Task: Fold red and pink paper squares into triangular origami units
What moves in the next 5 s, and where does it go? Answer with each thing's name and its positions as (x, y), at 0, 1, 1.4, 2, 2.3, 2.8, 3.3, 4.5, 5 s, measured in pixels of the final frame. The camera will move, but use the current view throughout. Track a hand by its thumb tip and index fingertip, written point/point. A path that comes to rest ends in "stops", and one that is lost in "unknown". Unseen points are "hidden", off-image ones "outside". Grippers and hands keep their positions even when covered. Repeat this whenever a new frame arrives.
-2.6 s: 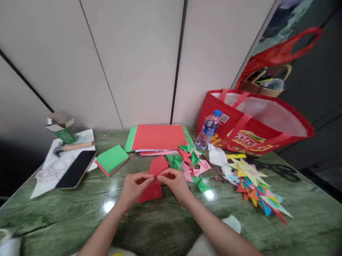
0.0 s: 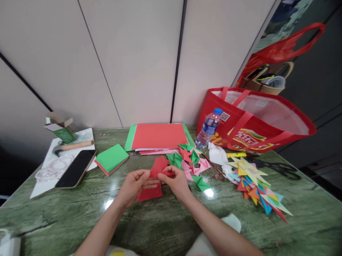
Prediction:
red origami paper: (159, 167) (157, 170) (158, 171) (155, 171) (156, 170) (157, 174) (152, 173) (160, 171) (161, 184)
left hand: (152, 173)/(154, 175) (156, 179)/(158, 179) (157, 180)/(158, 179) (155, 177)/(156, 175) (155, 177)/(156, 176) (158, 182)/(157, 182) (152, 180)/(154, 178) (154, 180)/(157, 177) (156, 181)/(155, 181)
right hand: (159, 174)/(163, 174) (158, 177)/(164, 165) (158, 178)/(161, 171) (159, 176)/(161, 172) (160, 176)/(162, 172) (156, 182)/(157, 174) (160, 179)/(156, 172) (159, 178)/(158, 173) (161, 176)/(160, 172)

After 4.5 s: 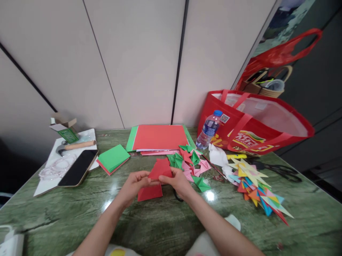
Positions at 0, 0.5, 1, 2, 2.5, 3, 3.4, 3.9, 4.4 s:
red origami paper: (161, 171) (161, 183) (157, 185) (154, 188) (156, 195) (157, 196) (157, 195) (155, 192) (156, 193)
left hand: (155, 179)/(158, 176) (156, 180)/(156, 180) (159, 179)/(156, 186) (157, 178)/(154, 185) (160, 185)/(152, 192) (162, 185)/(151, 193) (161, 185)/(152, 191) (158, 181)/(151, 188) (159, 183)/(151, 189)
right hand: (160, 177)/(159, 173) (161, 175)/(160, 172) (160, 176)/(158, 175) (155, 184)/(156, 179) (157, 178)/(156, 181) (157, 178)/(158, 182) (156, 179)/(158, 177) (157, 184)/(156, 178) (157, 184)/(157, 179)

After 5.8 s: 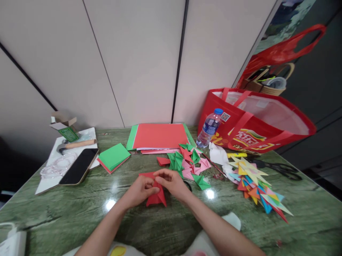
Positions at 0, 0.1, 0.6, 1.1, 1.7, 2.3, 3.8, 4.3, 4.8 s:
red origami paper: (157, 194) (157, 194) (156, 191) (159, 192) (158, 190) (158, 190) (154, 185) (155, 185) (154, 183)
left hand: (162, 190)/(151, 193) (162, 189)/(151, 193) (160, 186)/(151, 190) (159, 181)/(157, 187) (157, 175)/(156, 178) (158, 177)/(155, 182) (156, 177)/(160, 173) (155, 178)/(159, 172) (153, 177)/(157, 174)
right hand: (156, 179)/(154, 178) (156, 180)/(153, 178) (156, 179)/(156, 177) (156, 179)/(158, 183) (157, 181)/(157, 181) (160, 182)/(158, 181) (156, 181)/(158, 174) (157, 183)/(157, 176) (155, 181)/(158, 177)

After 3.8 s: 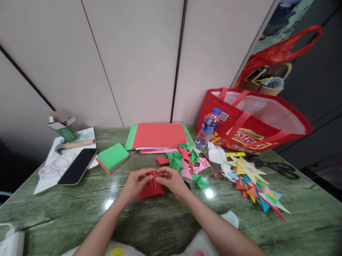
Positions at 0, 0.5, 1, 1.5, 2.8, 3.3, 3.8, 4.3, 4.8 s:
red origami paper: (153, 185) (154, 185) (153, 182) (154, 181) (152, 186) (153, 186) (153, 178) (155, 177) (155, 176)
left hand: (155, 177)/(158, 172) (153, 177)/(157, 172) (151, 177)/(155, 174) (152, 176)/(156, 172) (155, 177)/(153, 176) (156, 177)/(155, 185) (157, 180)/(162, 176) (154, 179)/(159, 177) (153, 179)/(159, 173)

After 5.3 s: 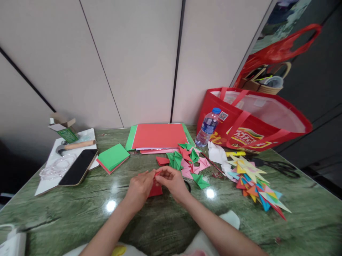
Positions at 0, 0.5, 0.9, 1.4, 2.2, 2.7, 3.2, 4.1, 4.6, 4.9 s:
red origami paper: (156, 176) (156, 177) (156, 175) (156, 175) (156, 175) (157, 175) (156, 177) (156, 188) stops
left hand: (153, 179)/(159, 173) (154, 181)/(161, 176) (151, 179)/(158, 173) (151, 180)/(159, 174) (151, 180)/(158, 175) (151, 181)/(159, 175) (158, 181)/(164, 183) (165, 183)/(165, 192) (159, 178)/(162, 181) (160, 181)/(160, 186)
right hand: (156, 178)/(156, 173) (156, 177)/(158, 174) (157, 175)/(155, 170) (158, 175)/(155, 171) (159, 173)/(155, 170) (159, 175)/(156, 173) (158, 178)/(159, 175) (156, 181)/(160, 182) (158, 176)/(155, 170) (157, 176)/(157, 176)

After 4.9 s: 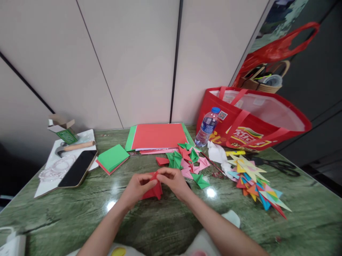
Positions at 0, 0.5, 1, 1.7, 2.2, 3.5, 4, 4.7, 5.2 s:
red origami paper: (155, 187) (152, 196) (159, 184) (162, 188) (163, 190) (165, 193) (166, 194) (164, 192) (160, 190)
left hand: (160, 181)/(160, 186) (157, 188)/(155, 183) (158, 181)/(154, 181) (154, 178)/(156, 180) (155, 179)/(155, 183) (156, 184)/(155, 185) (156, 184)/(155, 186) (154, 179)/(153, 182) (155, 178)/(153, 181)
right hand: (157, 177)/(156, 176) (155, 188)/(153, 183) (158, 178)/(160, 176) (157, 185)/(156, 181) (158, 187)/(156, 184) (159, 194)/(157, 192) (159, 194)/(157, 192) (155, 189)/(156, 186) (154, 184)/(156, 184)

